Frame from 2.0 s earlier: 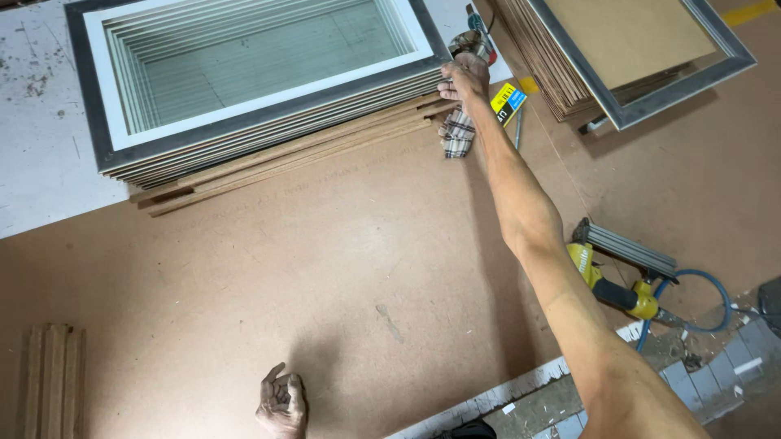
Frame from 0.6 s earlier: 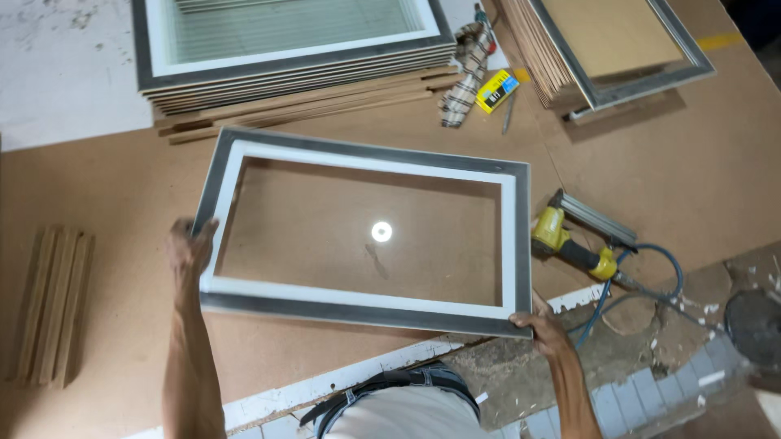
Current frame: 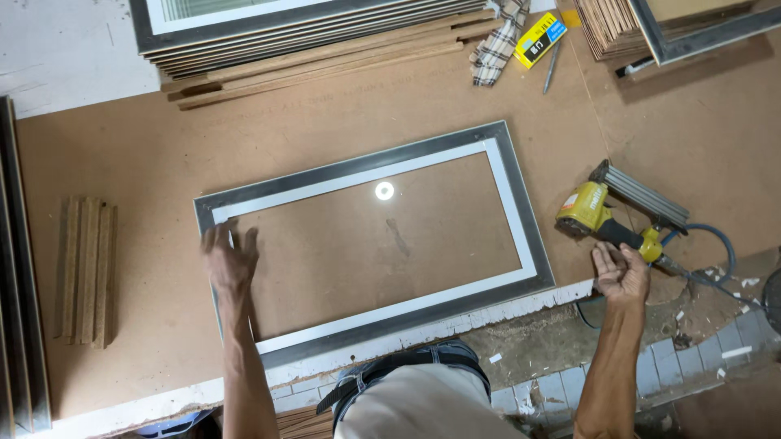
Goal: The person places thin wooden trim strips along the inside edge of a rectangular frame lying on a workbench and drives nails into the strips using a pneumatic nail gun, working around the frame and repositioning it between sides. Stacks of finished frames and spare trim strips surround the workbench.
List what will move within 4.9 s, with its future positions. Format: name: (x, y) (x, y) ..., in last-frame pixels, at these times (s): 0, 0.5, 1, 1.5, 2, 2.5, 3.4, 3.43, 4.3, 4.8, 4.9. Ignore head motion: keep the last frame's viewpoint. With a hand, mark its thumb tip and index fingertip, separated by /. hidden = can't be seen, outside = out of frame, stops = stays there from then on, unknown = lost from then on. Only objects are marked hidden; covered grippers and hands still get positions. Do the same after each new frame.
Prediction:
yellow pneumatic nail gun: (616, 219) (631, 196) (608, 186) (601, 180) (606, 178) (603, 179) (573, 185) (565, 183) (505, 176) (478, 185) (457, 189)
long wooden trim strip: hidden hidden (325, 90) (326, 132) (336, 144) (350, 182) (348, 185) (348, 186) (348, 193) (345, 191) (341, 190)
left hand: (253, 230)/(236, 222) (334, 85)/(316, 46) (326, 94)/(316, 78) (296, 144)/(294, 134) (342, 144)/(343, 138) (357, 187)/(359, 177) (424, 168)/(427, 159) (424, 169)/(426, 161) (430, 171)/(430, 165) (421, 171)/(423, 164) (402, 177)/(403, 165)
right hand: (625, 240)/(622, 239) (633, 200)/(652, 198) (603, 197)/(627, 190) (599, 185)/(623, 172) (602, 180)/(618, 172) (605, 180)/(620, 173) (582, 200)/(586, 198) (574, 204)/(578, 200) (515, 199)/(519, 197) (489, 213)/(493, 211) (469, 216)/(473, 213)

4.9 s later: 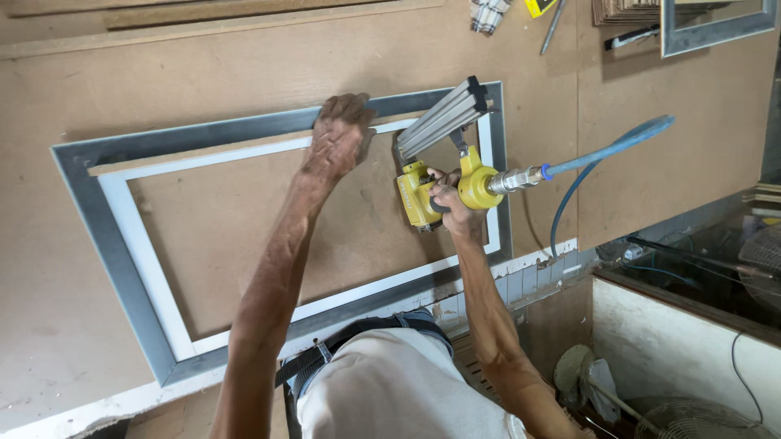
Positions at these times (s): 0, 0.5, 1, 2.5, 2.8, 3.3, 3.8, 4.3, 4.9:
yellow pneumatic nail gun: (447, 167) (411, 162) (404, 167) (344, 182) (367, 171) (330, 160) (319, 162) (244, 147) (179, 145)
long wooden trim strip: (290, 139) (293, 134) (295, 131) (292, 121) stops
short wooden trim strip: hidden hidden hidden hidden hidden (68, 250) (136, 235) (152, 228) (159, 224)
left hand: (366, 128)/(369, 113) (326, 128)/(327, 124) (324, 126)/(323, 119) (149, 157)/(133, 125) outside (69, 256)/(50, 256) (141, 249)/(128, 238) (161, 244)/(143, 238) (172, 248)/(154, 240)
right hand: (442, 189)/(448, 187) (409, 186)/(414, 181) (401, 190)/(408, 185) (342, 198)/(350, 177) (369, 185)/(379, 167) (329, 177)/(335, 169) (324, 183)/(327, 172) (275, 170)/(280, 167) (218, 167)/(227, 163)

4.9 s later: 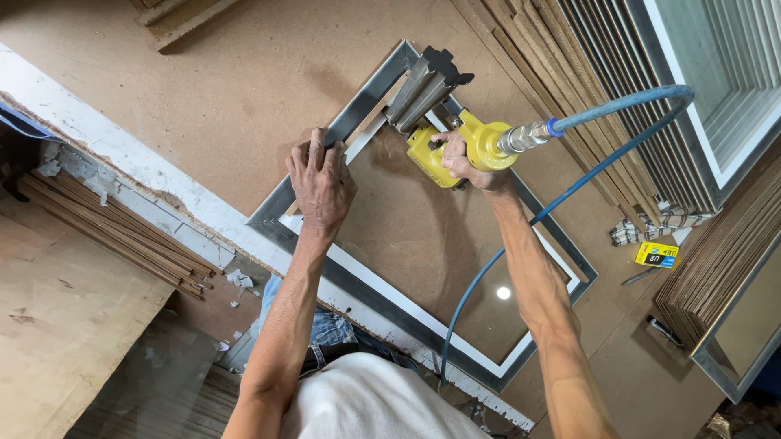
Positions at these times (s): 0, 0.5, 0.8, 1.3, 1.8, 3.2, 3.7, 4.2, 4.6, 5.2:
grey and white glazed frame: (421, 219) (421, 219) (421, 219) (421, 219) (421, 219) hidden (425, 254) stops
yellow pneumatic nail gun: (449, 128) (438, 148) (397, 193) (395, 191) (422, 214) (557, 395) (547, 404) (558, 417) (550, 411) (547, 412)
long wooden trim strip: (500, 177) (500, 177) (500, 177) (500, 177) (500, 177) hidden (377, 328) stops
short wooden trim strip: (349, 140) (350, 144) (347, 142) (344, 144) (346, 144) hidden (537, 345) stops
long wooden trim strip: (531, 102) (531, 102) (531, 102) (531, 102) (531, 102) (531, 102) (531, 102) (527, 107) (488, 175) (465, 191)
left hand: (338, 160)/(338, 145) (339, 161)/(339, 142) (316, 186)/(312, 170) (326, 183)/(312, 169) (310, 182)/(307, 170) unknown
right hand: (449, 160)/(459, 165) (441, 186)/(448, 188) (401, 226)/(410, 229) (395, 223)/(403, 225) (426, 243)/(431, 244) (551, 395)/(555, 401) (543, 403)/(547, 408) (558, 420)/(568, 424) (545, 416)/(549, 419) (543, 417)/(543, 420)

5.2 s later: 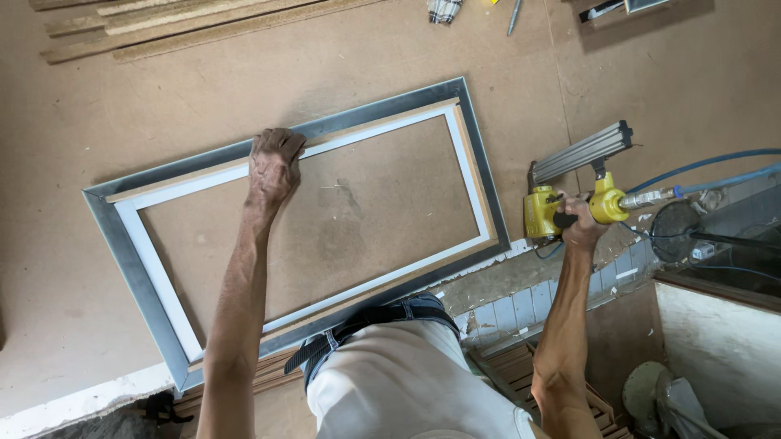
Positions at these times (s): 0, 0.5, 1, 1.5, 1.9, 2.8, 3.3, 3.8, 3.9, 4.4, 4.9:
yellow pneumatic nail gun: (576, 193) (576, 195) (565, 176) (472, 146) (472, 145) (390, 165) (383, 172) (370, 185) (357, 187) (272, 204) (273, 215)
long wooden trim strip: (283, 149) (283, 154) (282, 159) (277, 163) (276, 165) (276, 156) (283, 157) (279, 153) (273, 155) (250, 157) (268, 154)
left hand: (302, 149)/(303, 139) (303, 154)/(301, 142) (385, 128)/(382, 113) (389, 131)/(388, 123) (390, 132)/(390, 123) (307, 155)/(306, 143) (314, 153)/(313, 142) (284, 157)/(285, 144) (247, 168)/(245, 155) (212, 187)/(201, 171) (233, 193)/(223, 175)
right hand: (576, 200)/(579, 202) (579, 204)/(583, 202) (559, 194)/(567, 188) (471, 164)/(477, 158) (470, 164)/(477, 160) (390, 190)/(397, 178) (383, 192)/(386, 187) (369, 206)/(373, 199) (357, 210)/(360, 204) (275, 229)/(280, 217) (276, 239)/(275, 236)

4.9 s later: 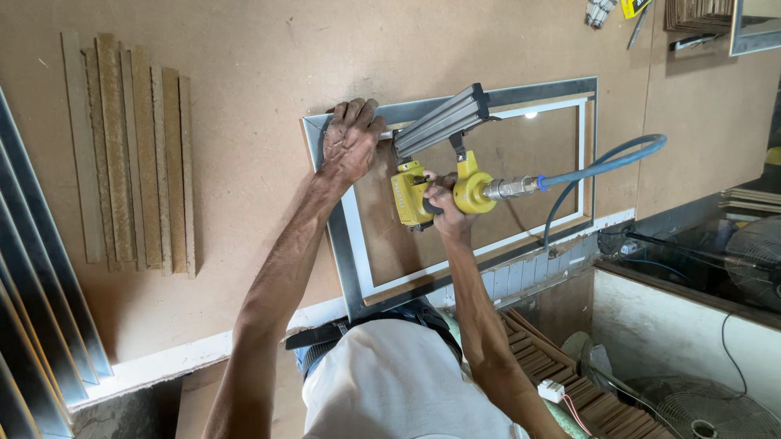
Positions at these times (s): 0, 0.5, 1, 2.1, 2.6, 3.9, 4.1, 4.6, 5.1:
yellow pneumatic nail gun: (442, 171) (451, 177) (486, 152) (463, 143) (396, 129) (407, 213) (402, 230) (404, 224) (545, 156)
short wooden trim strip: hidden hidden (183, 163) (319, 195) (329, 194) (329, 198) (330, 199) (331, 198) (320, 195)
left hand: (384, 143)/(379, 124) (370, 136)/(374, 116) (187, 182)/(179, 168) (323, 198)/(316, 193) (332, 202)/(325, 198) (344, 242)/(331, 238) (345, 244)/(331, 243) (346, 236)/(332, 241) (335, 243)/(317, 236)
right hand: (438, 193)/(442, 189) (451, 195)/(458, 181) (485, 157)/(495, 144) (453, 154)/(458, 149) (409, 138)/(420, 133) (425, 211)/(432, 207) (421, 226)/(429, 222) (424, 220)/(429, 217) (543, 164)/(544, 159)

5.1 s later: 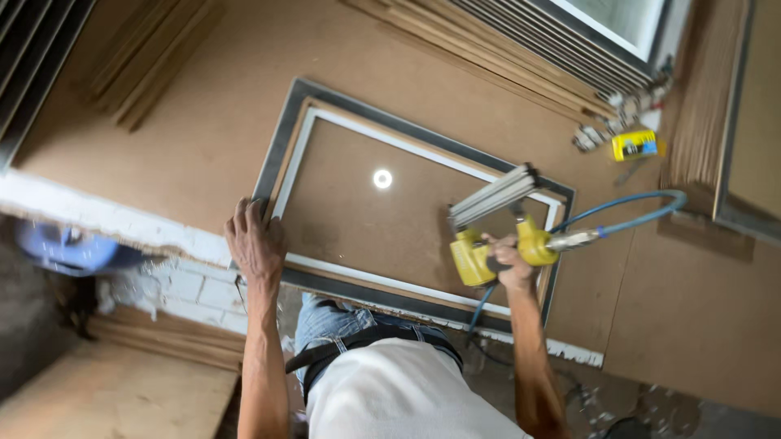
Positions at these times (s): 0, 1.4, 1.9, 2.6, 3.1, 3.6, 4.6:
grey and white glazed frame: (403, 207) outside hidden hidden hidden hidden hidden
grey and white glazed frame: (616, 18) (616, 18) (616, 18) (616, 18) (616, 18) outside (412, 203)
yellow pneumatic nail gun: (500, 234) hidden hidden (615, 299) stops
short wooden trim strip: (283, 171) outside hidden hidden hidden hidden hidden
right hand: (505, 253)/(507, 249) outside unknown

